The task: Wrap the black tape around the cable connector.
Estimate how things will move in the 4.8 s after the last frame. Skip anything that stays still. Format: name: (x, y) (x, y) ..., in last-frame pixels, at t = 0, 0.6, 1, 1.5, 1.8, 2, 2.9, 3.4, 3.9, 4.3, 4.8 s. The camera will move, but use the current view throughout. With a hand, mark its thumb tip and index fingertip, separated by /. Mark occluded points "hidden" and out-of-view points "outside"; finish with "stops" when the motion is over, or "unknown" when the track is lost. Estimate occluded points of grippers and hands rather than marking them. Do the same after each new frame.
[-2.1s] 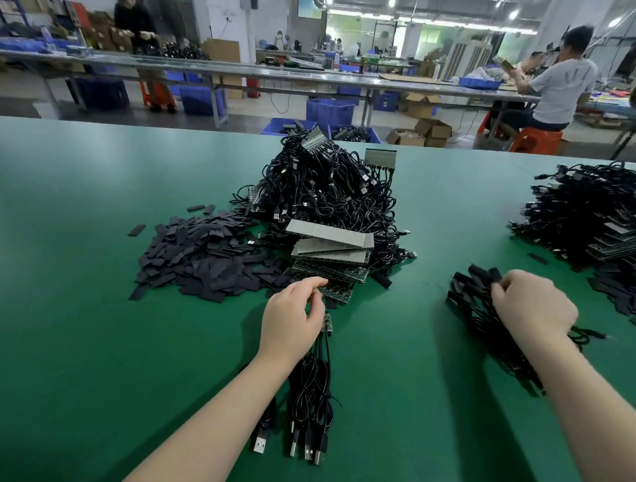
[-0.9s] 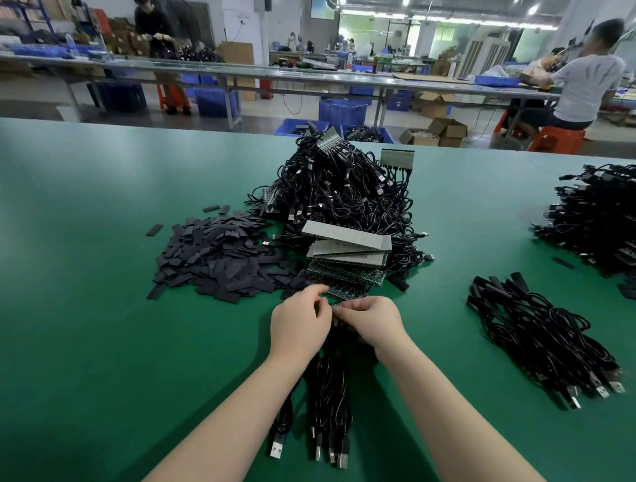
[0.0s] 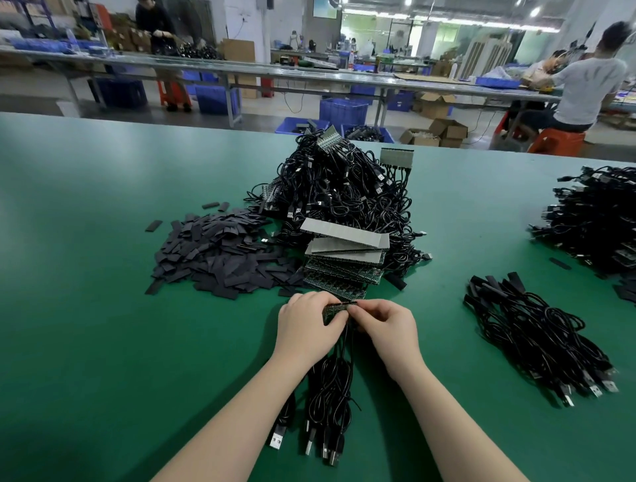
coiled black USB cable: hidden hidden hidden hidden (349, 393) (375, 355) (282, 322) (281, 323) stops
flat black tape sleeve: hidden hidden hidden hidden hidden hidden hidden hidden (247, 248) (283, 250) (360, 303)
left hand: (344, 307)/(340, 300) (345, 311)/(342, 305) (345, 312)/(342, 308) (342, 311)/(340, 308) (340, 306)/(336, 289) (339, 306)/(338, 294) (241, 253)/(254, 228) (222, 254)/(233, 254) (231, 244)/(239, 238) (283, 247)/(284, 247) (346, 309)/(349, 303)
right hand: (348, 307)/(351, 306) (349, 311)/(352, 311) (350, 314)/(353, 319) (350, 314)/(353, 321) (383, 301)/(384, 306) (416, 279)/(417, 281) (340, 317)/(344, 316) (339, 318)/(343, 316) (340, 318)/(344, 316) (342, 317)/(344, 316) (352, 308)/(354, 299)

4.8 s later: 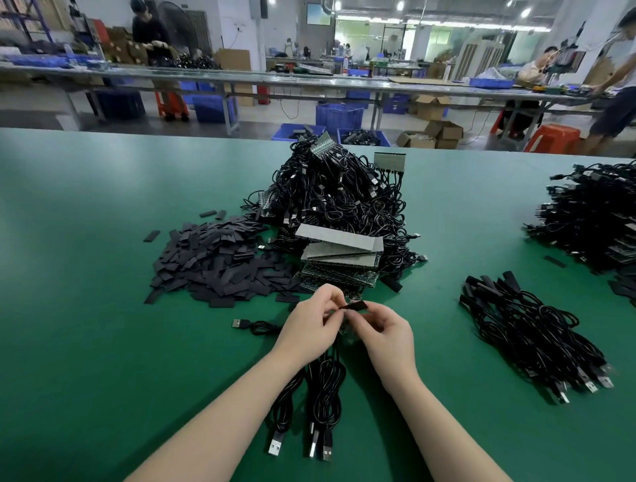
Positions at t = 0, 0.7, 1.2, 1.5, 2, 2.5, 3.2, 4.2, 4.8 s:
flat black tape sleeve: (356, 306) (369, 307) (361, 306) (360, 306) (371, 308) (373, 306) (370, 309) stops
left hand: (342, 312)/(345, 306) (348, 314)/(349, 298) (348, 318)/(352, 303) (347, 317)/(352, 303) (353, 315)/(352, 299) (353, 319)/(354, 307) (352, 318)/(354, 306) (353, 330)/(357, 305) (354, 323)/(353, 308)
right hand: (348, 312)/(350, 303) (364, 307)/(367, 297) (354, 312)/(355, 304) (350, 316)/(347, 305) (360, 310)/(360, 309) (363, 309)/(364, 308) (360, 313)/(360, 313) stops

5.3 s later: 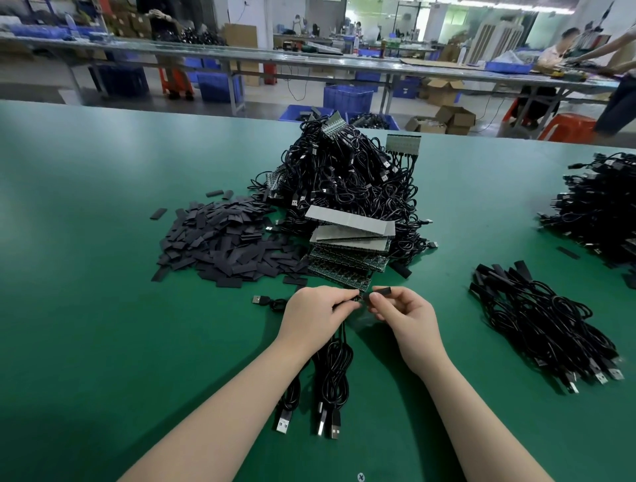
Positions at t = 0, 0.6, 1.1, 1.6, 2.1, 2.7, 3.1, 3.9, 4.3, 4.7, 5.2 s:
coiled black USB cable: (281, 305) (283, 306) (284, 306) (284, 304) (285, 304) (286, 304) (283, 304) (284, 305) (290, 303) (349, 304) (457, 278)
flat black tape sleeve: (382, 292) (380, 294) (371, 294) (378, 296) (376, 295) (374, 296) (366, 287) (367, 288) (378, 287) (402, 275) (528, 226)
left hand: (358, 300)/(359, 287) (359, 303)/(360, 289) (359, 301)/(360, 287) (357, 302)/(366, 291) (357, 302)/(362, 291) (355, 302)/(363, 289) (352, 297)/(355, 281) (352, 299)/(360, 281) (356, 303)/(367, 278) (357, 301)/(360, 298) (348, 288)/(355, 273)
right hand: (370, 298)/(370, 294) (367, 297)/(367, 302) (374, 291)/(370, 297) (362, 299)/(361, 300) (360, 299)/(361, 300) (359, 302)/(361, 304) (359, 300)/(370, 273) (359, 300)/(353, 302) (367, 300)/(364, 299) (387, 290)/(386, 287) (492, 251)/(481, 252)

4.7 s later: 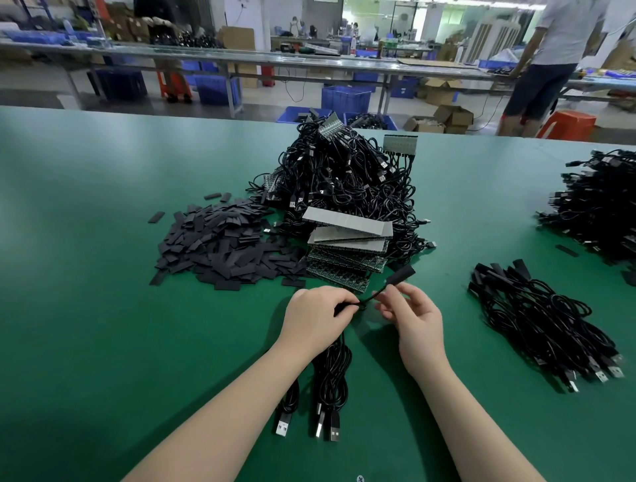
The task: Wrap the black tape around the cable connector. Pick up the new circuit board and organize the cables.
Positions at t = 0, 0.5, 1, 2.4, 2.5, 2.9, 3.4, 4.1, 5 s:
green circuit board strip with attached USB cables: (331, 364) (331, 364) (331, 364) (320, 358) (321, 358) (320, 358) (320, 358) (314, 359) (314, 359)
coiled black USB cable: (348, 305) (455, 278) (526, 324) hidden hidden hidden hidden hidden hidden
flat black tape sleeve: (400, 275) (525, 225) hidden hidden hidden hidden hidden hidden hidden
coiled black USB cable: hidden hidden hidden hidden hidden hidden hidden (320, 269) (293, 310)
left hand: (356, 302)/(359, 298) (346, 290)/(353, 274) (333, 284)/(345, 273) (340, 301)/(341, 288) (339, 302)/(340, 290) (340, 303)/(343, 295) (340, 300)/(342, 292) (282, 247)/(286, 238) (256, 242)/(254, 240)
right hand: (385, 291)/(384, 288) (489, 250)/(478, 251) (516, 284)/(520, 293) (342, 294)/(345, 292) (341, 295)/(344, 295) (341, 298)/(347, 303) (345, 295)/(351, 303) (394, 224)/(397, 231) (347, 307)/(357, 308)

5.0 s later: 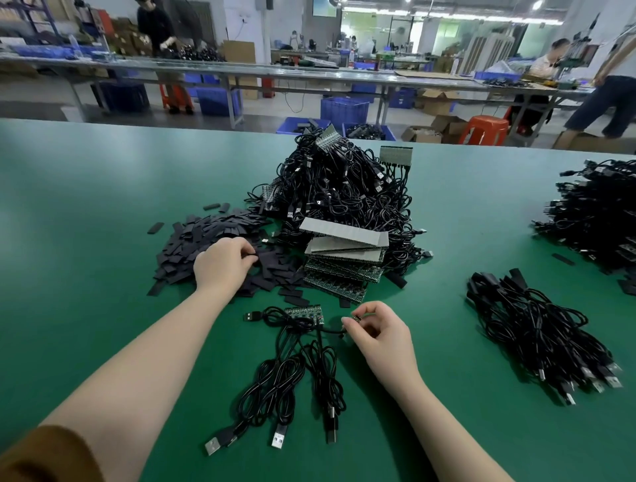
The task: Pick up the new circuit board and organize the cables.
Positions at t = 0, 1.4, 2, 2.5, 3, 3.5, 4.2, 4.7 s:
coiled black USB cable: (290, 321) (263, 326) stops
flat black tape sleeve: (252, 258) (346, 298) (352, 302) (371, 298) (372, 298) (371, 298) (367, 300) (364, 301)
left hand: (254, 252)/(252, 250) (340, 301)/(339, 294) (342, 309)/(349, 297) (343, 316)/(345, 299) (340, 305)/(346, 294) (340, 305)/(346, 294) (341, 307)/(347, 296) (344, 309)/(351, 291)
right hand: (343, 318)/(353, 318) (354, 302)/(352, 304) (346, 309)/(346, 297) (364, 299)/(364, 301) (366, 298)/(365, 299) (365, 299)/(364, 299) (359, 302)/(359, 299) (357, 304)/(355, 301)

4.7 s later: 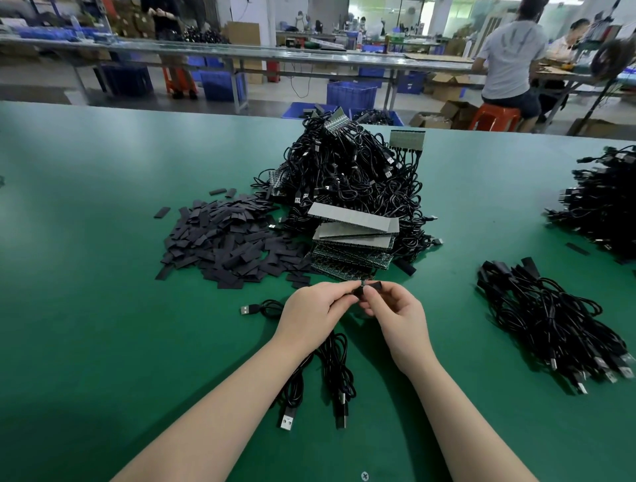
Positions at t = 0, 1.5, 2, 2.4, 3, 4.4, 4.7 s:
coiled black USB cable: (275, 309) (278, 305) (281, 306) (278, 307) (277, 307) (276, 309) (335, 302)
flat black tape sleeve: (373, 287) (372, 288) (368, 287) (360, 283) (362, 284) (370, 284) (386, 283)
right hand: (366, 290)/(364, 287) (359, 293)/(359, 304) (354, 294)/(356, 307) (357, 295)/(369, 263) (363, 290)/(369, 266) (354, 293)/(356, 311) (370, 288)/(365, 300)

